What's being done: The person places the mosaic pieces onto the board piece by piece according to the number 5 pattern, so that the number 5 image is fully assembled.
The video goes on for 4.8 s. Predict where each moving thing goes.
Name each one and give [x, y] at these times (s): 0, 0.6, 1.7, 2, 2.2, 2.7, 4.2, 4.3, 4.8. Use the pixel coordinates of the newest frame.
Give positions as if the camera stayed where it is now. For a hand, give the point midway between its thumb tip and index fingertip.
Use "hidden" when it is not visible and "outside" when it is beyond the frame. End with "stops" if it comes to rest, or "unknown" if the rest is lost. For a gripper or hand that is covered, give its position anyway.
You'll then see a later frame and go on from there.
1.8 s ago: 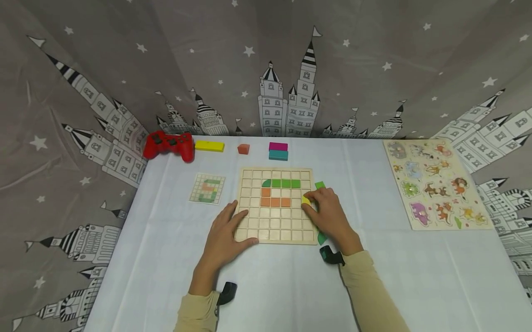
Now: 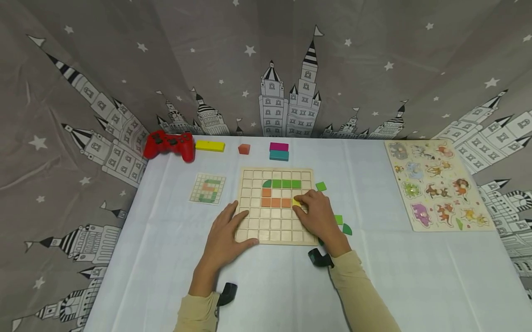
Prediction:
light green square tile: [339, 219] [337, 218] [338, 215] [321, 210] [303, 213] [297, 213] stops
right hand: [285, 202] [324, 213] [327, 216] [310, 212] [294, 213] [287, 213] [318, 210] stops

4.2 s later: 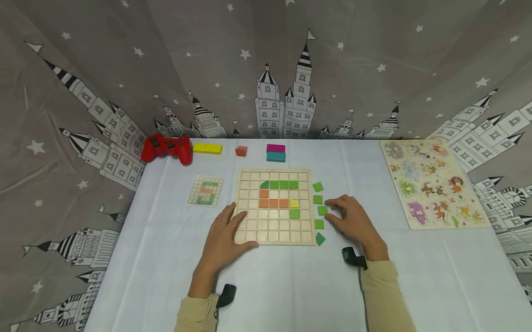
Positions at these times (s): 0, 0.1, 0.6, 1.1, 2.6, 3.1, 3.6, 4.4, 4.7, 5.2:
light green square tile: [322, 210] [322, 210] [323, 210] [309, 216] [295, 224] stops
dark green quarter-circle tile: [347, 230] [347, 230] [347, 230] [347, 230] [347, 230] [347, 230] [347, 230] [341, 227] [337, 224] [298, 236]
right hand: [315, 210] [314, 210] [315, 211] [300, 218] [286, 226] [291, 222] [337, 228] [329, 229] [324, 226] [287, 238]

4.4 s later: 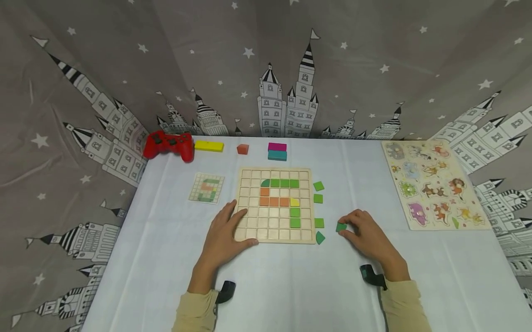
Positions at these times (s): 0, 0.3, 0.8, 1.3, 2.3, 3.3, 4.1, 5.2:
dark green quarter-circle tile: [341, 227] [337, 224] [299, 235] stops
light green square tile: [318, 198] [318, 198] [318, 198] [318, 198] [318, 198] [318, 198] [318, 200] [284, 233]
right hand: [329, 228] [324, 225] [287, 237] [284, 234] [285, 232] [310, 199] [309, 202] [276, 234]

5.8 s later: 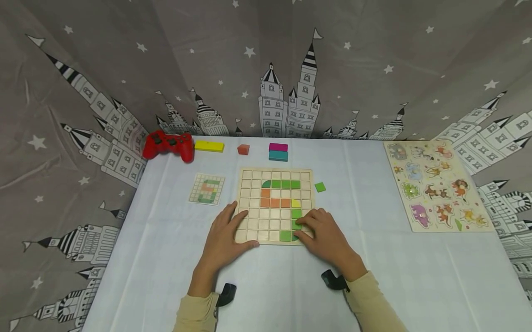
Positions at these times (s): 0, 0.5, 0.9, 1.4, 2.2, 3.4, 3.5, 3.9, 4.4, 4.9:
light green square tile: [322, 223] [322, 223] [320, 223] [321, 222] [287, 233] [275, 236] stops
right hand: [286, 228] [315, 221] [314, 223] [313, 223] [280, 234] [267, 236] [268, 235] [278, 234] [312, 238] [311, 235]

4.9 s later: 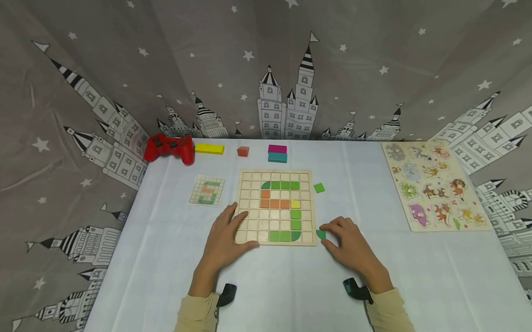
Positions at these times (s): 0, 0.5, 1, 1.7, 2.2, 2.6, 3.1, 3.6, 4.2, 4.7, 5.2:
dark green quarter-circle tile: [321, 234] [322, 234] [323, 232] [266, 238] stops
right hand: [310, 235] [312, 235] [313, 234] [257, 237] [255, 235] [254, 234] [255, 234] [256, 233] [309, 190] stops

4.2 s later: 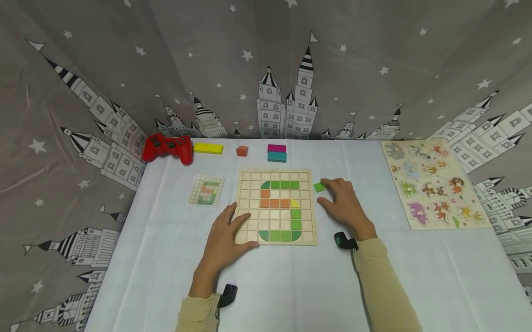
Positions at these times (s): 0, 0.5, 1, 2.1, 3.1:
light green square tile: [319, 187] [318, 188] [318, 189] [262, 223] [263, 225]
right hand: [309, 189] [311, 187] [310, 190] [254, 224] [256, 222]

